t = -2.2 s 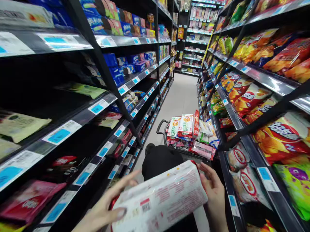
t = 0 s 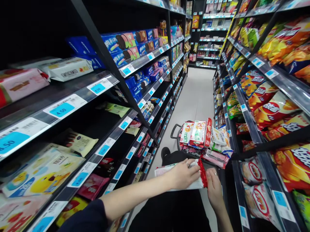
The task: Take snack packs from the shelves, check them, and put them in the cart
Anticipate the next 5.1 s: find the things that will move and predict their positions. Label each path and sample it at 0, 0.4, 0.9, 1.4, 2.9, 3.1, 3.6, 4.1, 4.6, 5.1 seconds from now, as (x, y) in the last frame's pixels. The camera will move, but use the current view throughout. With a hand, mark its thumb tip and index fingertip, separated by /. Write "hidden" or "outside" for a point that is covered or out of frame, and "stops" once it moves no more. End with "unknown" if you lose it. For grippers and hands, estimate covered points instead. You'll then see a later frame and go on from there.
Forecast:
white snack pack with red ends: (180, 176) (184, 179) (181, 183) (184, 189) (186, 189) (185, 190) (185, 191) (187, 191) (192, 187) (191, 187)
left hand: (194, 177)/(197, 173) (203, 177)/(204, 172) (206, 177)/(202, 175) (208, 178)/(202, 179) (180, 184)/(176, 182) (176, 201)/(175, 185) (165, 191)/(164, 187) (156, 195)/(155, 196) (166, 193)/(164, 192) (162, 189)/(164, 192)
right hand: (207, 172)/(203, 177) (213, 174)/(206, 174) (212, 178)/(205, 179) (209, 183)/(205, 185) (207, 181)/(204, 181) (207, 182)/(205, 182) (207, 183)/(204, 181) (208, 182)/(206, 180) (210, 176)/(208, 176) (211, 177)/(210, 176)

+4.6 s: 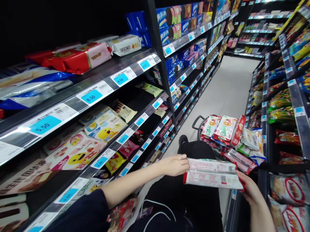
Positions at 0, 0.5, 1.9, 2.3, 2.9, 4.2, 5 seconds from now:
left hand: (187, 170)/(185, 169) (185, 165)/(186, 169) (194, 173)/(186, 153) (194, 166)/(190, 155) (187, 160)/(192, 156) (210, 177)/(220, 171) (180, 165)/(182, 166)

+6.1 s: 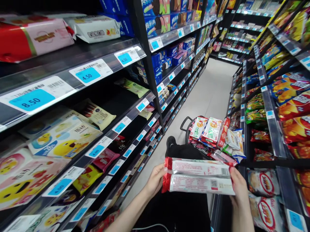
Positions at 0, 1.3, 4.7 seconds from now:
white snack pack with red ends: (200, 177) (214, 125) (219, 131)
left hand: (168, 169)/(170, 173) (213, 121)/(211, 122) unknown
right hand: (230, 169)/(226, 168) (192, 161)/(196, 155) (242, 210)/(237, 175)

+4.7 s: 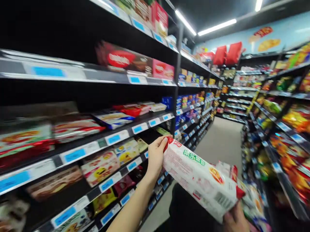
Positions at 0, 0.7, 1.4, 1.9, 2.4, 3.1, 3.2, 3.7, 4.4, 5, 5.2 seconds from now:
white snack pack with red ends: (201, 177) (197, 207) (200, 197) (197, 199) (198, 201) (197, 206) (198, 206) (198, 209) (207, 218) (210, 214) (208, 215)
left hand: (167, 138)/(170, 136) (185, 197)/(186, 187) (214, 202)/(212, 197) (211, 200)/(211, 200) (205, 205)/(208, 201) (205, 208)/(207, 203) (200, 207)/(204, 204) (197, 206)/(197, 196) (182, 206)/(182, 194) (189, 197)/(187, 200) (189, 199)/(184, 198)
right hand: (229, 211)/(231, 194) (220, 212)/(217, 222) (218, 199)/(217, 213) (217, 203)/(215, 203) (216, 203)/(215, 209) (218, 204)/(217, 214) (218, 204)/(217, 214) (220, 210)/(220, 218) (235, 224)/(237, 231) (236, 220)/(237, 227) (235, 220)/(236, 227)

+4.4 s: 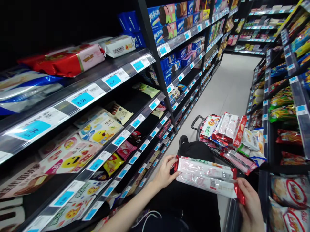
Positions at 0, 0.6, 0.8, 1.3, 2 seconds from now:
left hand: (180, 170)/(178, 159) (186, 164)/(184, 165) (186, 164)/(181, 162) (183, 163)/(181, 165) (186, 169)/(182, 174)
right hand: (235, 179)/(235, 179) (236, 174)/(235, 175) (235, 173)/(233, 174) (233, 171)/(233, 171) (233, 176)/(230, 173)

